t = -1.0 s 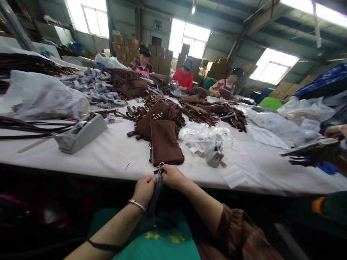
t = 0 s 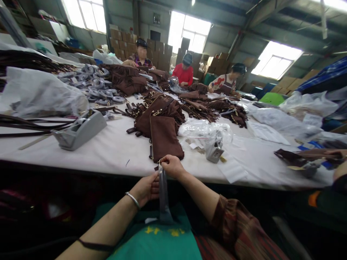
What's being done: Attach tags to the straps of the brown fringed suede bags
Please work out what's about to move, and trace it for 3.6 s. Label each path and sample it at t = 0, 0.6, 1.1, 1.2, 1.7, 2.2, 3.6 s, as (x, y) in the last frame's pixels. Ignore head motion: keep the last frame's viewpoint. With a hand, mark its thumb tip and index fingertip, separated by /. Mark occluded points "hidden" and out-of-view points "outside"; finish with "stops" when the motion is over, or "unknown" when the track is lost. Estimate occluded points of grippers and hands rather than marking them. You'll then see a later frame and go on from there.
left hand: (161, 169)/(164, 179) (164, 168)/(164, 170) (162, 172)/(165, 180) (163, 174)/(164, 179) (159, 179)/(157, 181) (147, 191)/(143, 198) (144, 190)/(143, 200)
right hand: (163, 163)/(160, 163) (166, 178)/(166, 184) (158, 185)/(158, 192) (158, 183)/(159, 189) (165, 179)/(162, 176) (148, 183)/(143, 181) (144, 185)/(140, 189)

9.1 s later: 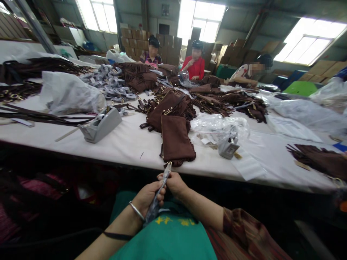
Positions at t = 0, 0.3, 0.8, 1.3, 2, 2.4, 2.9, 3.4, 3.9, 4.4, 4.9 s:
brown fringed suede bag with strap: (177, 139) (176, 139) (180, 141) (180, 141) (181, 151) (157, 143) (147, 145) (149, 145) (147, 144) (151, 145) (151, 144)
small clear plastic sleeve: hidden hidden hidden hidden hidden hidden hidden hidden (204, 136) (181, 176) (180, 176)
left hand: (164, 181)/(164, 186) (164, 179)/(164, 188) (168, 181)/(168, 186) (159, 158)/(160, 157) (184, 179)/(187, 181) (188, 172)/(188, 170) (178, 159)/(178, 161) (176, 162)/(177, 162) (178, 162)/(178, 162) (179, 165)/(180, 164) (179, 166)/(181, 163)
right hand: (159, 179)/(159, 178) (165, 181)/(162, 180) (168, 176)/(160, 177) (185, 175)/(183, 174) (185, 162)/(183, 159) (183, 150)/(175, 143) (204, 142)/(202, 141) (207, 141)/(206, 142) (207, 138)/(205, 141) (181, 183)/(184, 186) (179, 180)/(183, 183)

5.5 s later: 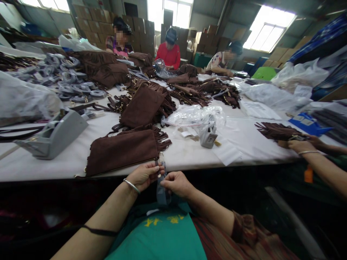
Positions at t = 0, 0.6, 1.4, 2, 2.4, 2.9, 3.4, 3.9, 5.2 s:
small clear plastic sleeve: (162, 178) (159, 178) (157, 181) (155, 175) (157, 174) (156, 166) (153, 164) (150, 169) (154, 169)
right hand: (161, 183)/(165, 186) (158, 178)/(162, 181) (157, 170)/(160, 175) (157, 169)/(160, 174) (158, 168)/(161, 174) (158, 164)/(160, 170) (160, 164)/(154, 162) (153, 169)/(152, 169) (175, 158)/(170, 155)

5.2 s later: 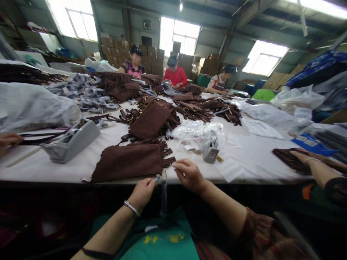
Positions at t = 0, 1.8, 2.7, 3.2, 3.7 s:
right hand: (178, 170)/(174, 166) (210, 164)/(208, 165) (157, 181)/(160, 187) (159, 186)/(156, 189) (157, 184)/(154, 185)

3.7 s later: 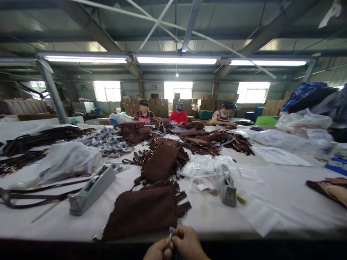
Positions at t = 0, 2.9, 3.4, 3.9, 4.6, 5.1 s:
brown fringed suede bag with strap: (143, 210) hidden (137, 130) stops
brown fringed suede bag with strap: (161, 161) (161, 161) (162, 161) (160, 156) (164, 170) (160, 184)

